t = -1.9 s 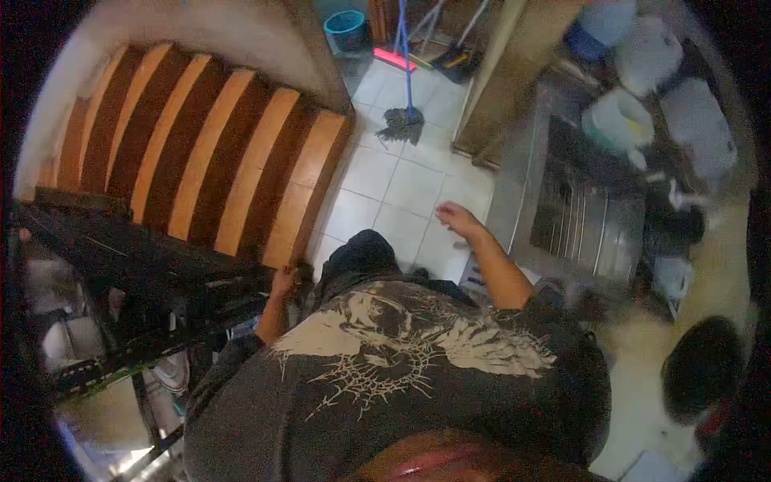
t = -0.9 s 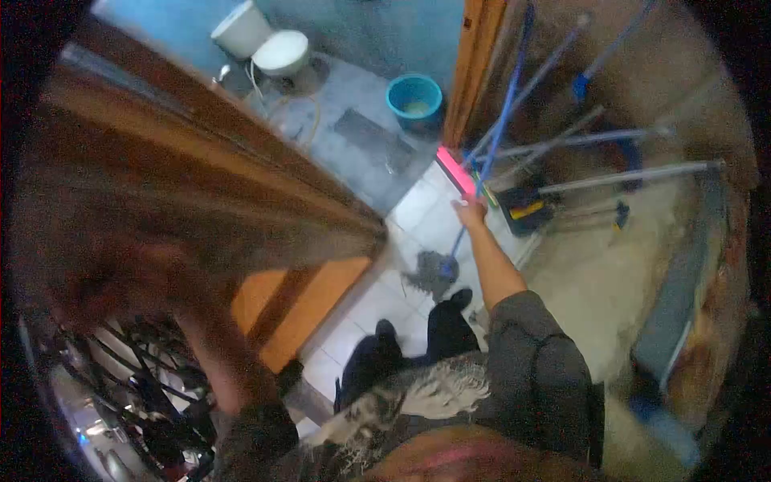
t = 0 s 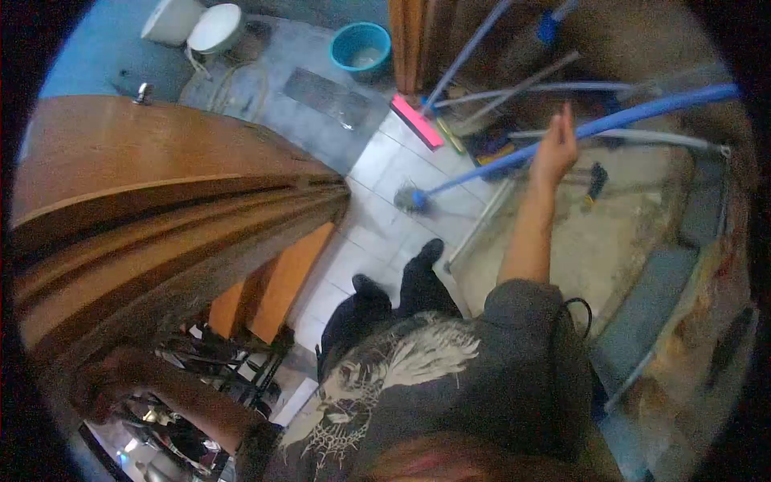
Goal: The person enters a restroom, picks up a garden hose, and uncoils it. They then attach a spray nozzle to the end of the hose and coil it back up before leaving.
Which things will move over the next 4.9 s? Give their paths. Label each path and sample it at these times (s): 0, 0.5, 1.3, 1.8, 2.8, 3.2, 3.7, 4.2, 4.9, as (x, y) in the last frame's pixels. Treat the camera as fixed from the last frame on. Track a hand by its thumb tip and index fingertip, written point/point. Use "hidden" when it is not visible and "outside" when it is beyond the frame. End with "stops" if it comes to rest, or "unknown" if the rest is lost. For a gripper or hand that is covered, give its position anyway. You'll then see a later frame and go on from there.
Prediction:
blue-handled string mop: (530, 152) (572, 142) (629, 139) hidden hidden hidden hidden hidden hidden
black and orange spray nozzle: hidden hidden hidden hidden (194, 36) (238, 94) (270, 123) (259, 110) (202, 76)
left hand: (70, 360)/(69, 386) (78, 380)/(78, 399) (113, 378)/(114, 392) (127, 322)/(125, 333) (205, 29)/(181, 27) (274, 62)/(273, 68) (299, 92)/(297, 106) (295, 81)/(290, 95) (240, 44)/(233, 60)
right hand: (556, 118)/(563, 107) (580, 120)/(587, 119) (498, 78)/(511, 78) outside (224, 5)/(230, 1) (261, 21)/(265, 16) outside outside outside

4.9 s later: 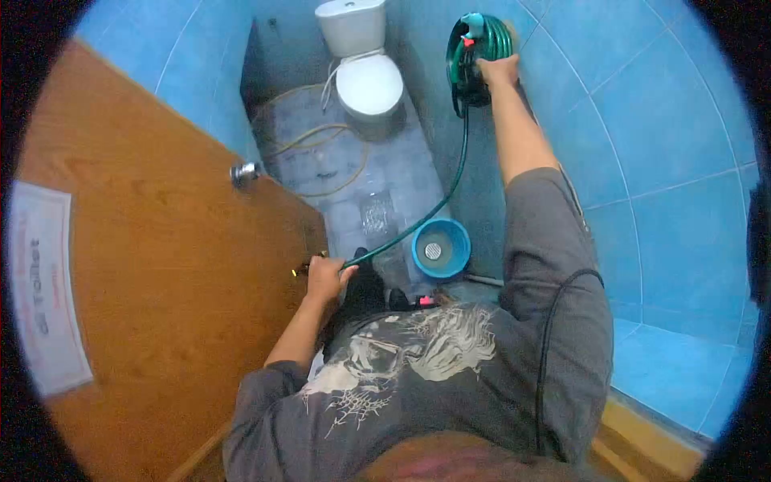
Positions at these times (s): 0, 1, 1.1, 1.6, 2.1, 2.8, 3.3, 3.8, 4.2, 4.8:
green garden hose: (481, 58) (455, 88) (451, 90) (457, 93) (429, 90) (400, 102) (393, 94) (404, 90) (412, 82) (400, 128)
black and orange spray nozzle: (307, 268) (316, 230) (317, 232) (321, 235) (315, 237) (312, 237) (315, 237) (313, 222) (319, 208) (315, 214)
left hand: (357, 269)/(341, 271) (341, 256)/(337, 252) (340, 257)/(337, 253) (345, 258)/(342, 254) (337, 257)/(335, 250) (333, 254)/(330, 251) (335, 248)/(335, 242) (332, 238)/(331, 234) (333, 230)/(333, 226) (334, 232)/(333, 228)
right hand: (479, 60)/(510, 59) (478, 92)/(501, 89) (478, 93)/(499, 85) (487, 104)/(519, 111) (484, 88)/(502, 92) (443, 119)/(460, 93) (434, 102)/(476, 76) (453, 101)/(479, 81) (452, 89)/(471, 65) (422, 148)/(428, 117)

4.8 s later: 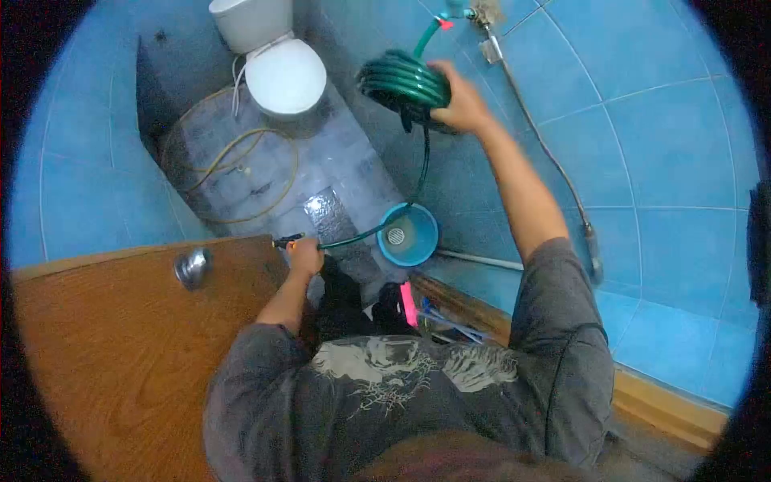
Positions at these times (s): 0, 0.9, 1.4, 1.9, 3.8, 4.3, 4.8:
green garden hose: (407, 89) (422, 134) (400, 133) (377, 184) hidden hidden (380, 105)
black and orange spray nozzle: (287, 242) (247, 206) (318, 100) (372, 105) hidden hidden (343, 120)
left hand: (319, 251)/(315, 247) (259, 208)/(254, 207) (352, 139)/(333, 119) (354, 143)/(361, 137) unknown
right hand: (433, 109)/(432, 64) (470, 174)/(475, 143) (421, 166)/(434, 130) (393, 204)/(423, 166) unknown

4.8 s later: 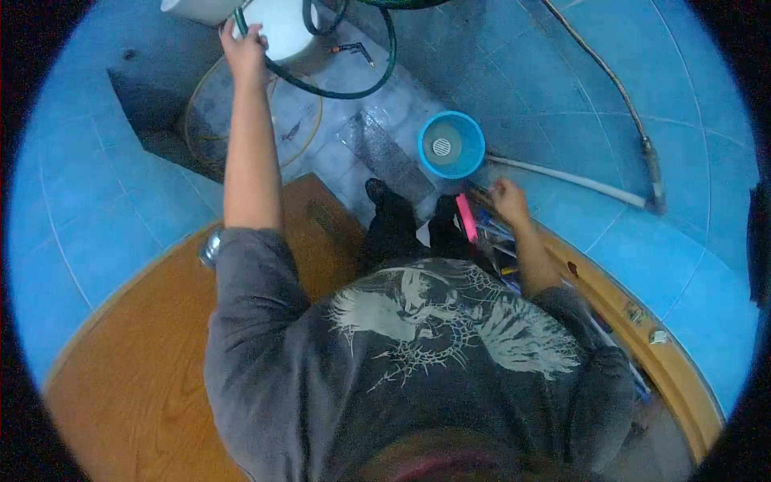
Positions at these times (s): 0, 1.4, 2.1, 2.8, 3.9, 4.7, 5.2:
green garden hose: (355, 30) outside (598, 15) (419, 1) outside outside hidden
black and orange spray nozzle: (354, 49) (354, 49) (354, 49) (338, 50) (186, 24) (100, 43) (84, 52)
left hand: (259, 22)/(245, 20) (338, 101)/(357, 108) (338, 75)/(338, 78) (331, 53)/(331, 54) (186, 32)/(193, 27) (119, 35)/(127, 31) (99, 45)/(111, 34)
right hand: (491, 188)/(496, 180) (375, 128)/(376, 115) (420, 101)/(420, 97) (395, 96)/(398, 91) (247, 50)/(259, 56) (216, 12)/(217, 15) outside

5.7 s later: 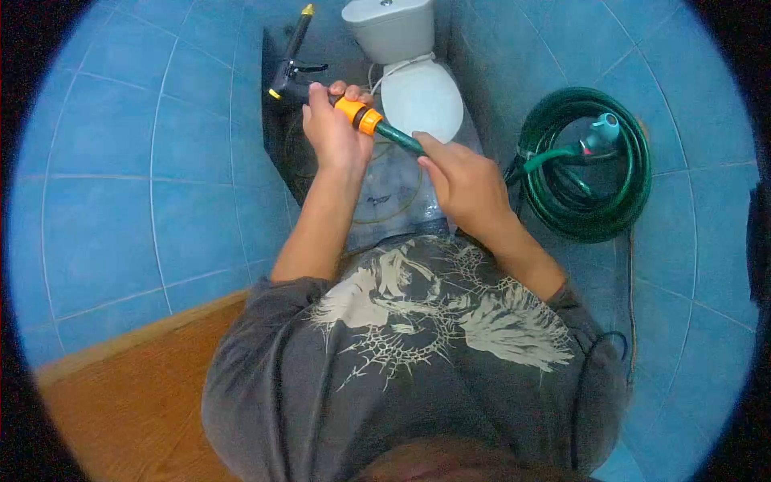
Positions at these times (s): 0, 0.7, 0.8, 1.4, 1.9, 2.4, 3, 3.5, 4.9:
black and orange spray nozzle: (299, 87) (265, 92) (253, 98) (253, 87) (250, 77) (287, 76) (254, 77) (228, 76) (355, 82)
left hand: (315, 84)/(327, 88) (291, 81)/(308, 82) (276, 80)/(297, 80) (269, 73)/(284, 77) (266, 64)/(281, 69) (266, 63)/(282, 74) (254, 60)/(274, 74) (254, 54)/(266, 79) (376, 88)/(375, 79)
right hand: (425, 163)/(423, 139) (406, 138)/(404, 122) (402, 138)/(401, 123) (388, 139)/(399, 132) (383, 122)/(400, 135) (391, 106)/(412, 103) (389, 120)/(403, 112) (372, 130)/(403, 136) (591, 109)/(616, 109)

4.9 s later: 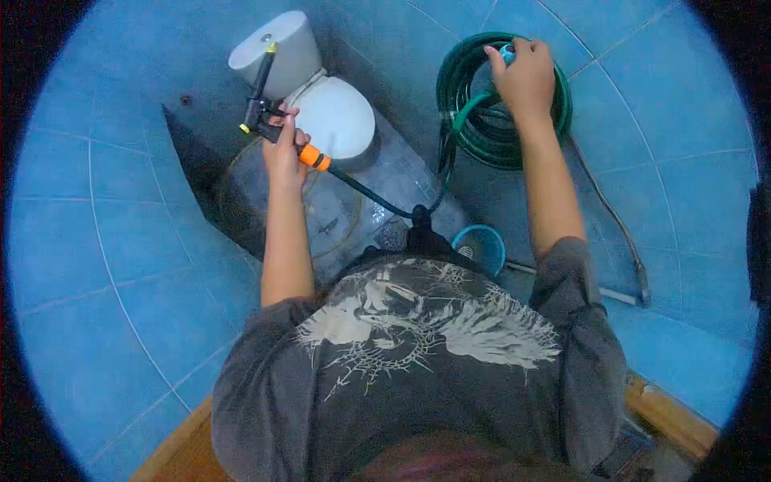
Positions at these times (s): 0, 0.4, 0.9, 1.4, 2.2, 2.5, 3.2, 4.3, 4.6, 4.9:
green garden hose: (501, 102) (501, 93) (501, 63) (496, 40) (500, 68) (494, 81) (471, 93) (500, 61) (489, 56) (502, 69)
black and orange spray nozzle: (266, 120) (259, 140) (261, 138) (256, 141) (274, 169) (258, 197) (253, 224) (160, 253) (151, 213) (223, 131)
light blue tap handle: (508, 53) (504, 43) (503, 7) outside (504, 17) (495, 26) (480, 29) (498, 6) stops
left hand: (288, 117)/(283, 109) (279, 133)/(271, 134) (277, 124)/(274, 131) (277, 128)/(275, 133) (299, 156)/(294, 165) (282, 180)/(279, 192) (272, 210)/(271, 211) (148, 241)/(164, 216) (146, 191)/(164, 163) (215, 123)/(239, 104)
right hand: (493, 49)/(515, 39) (497, 51)/(507, 33) (500, 14)/outside outside (513, 16)/outside (504, 22)/(495, 6) (496, 32)/(470, 4) (416, 145)/(426, 148) (441, 154)/(465, 137) (436, 135)/(437, 134)

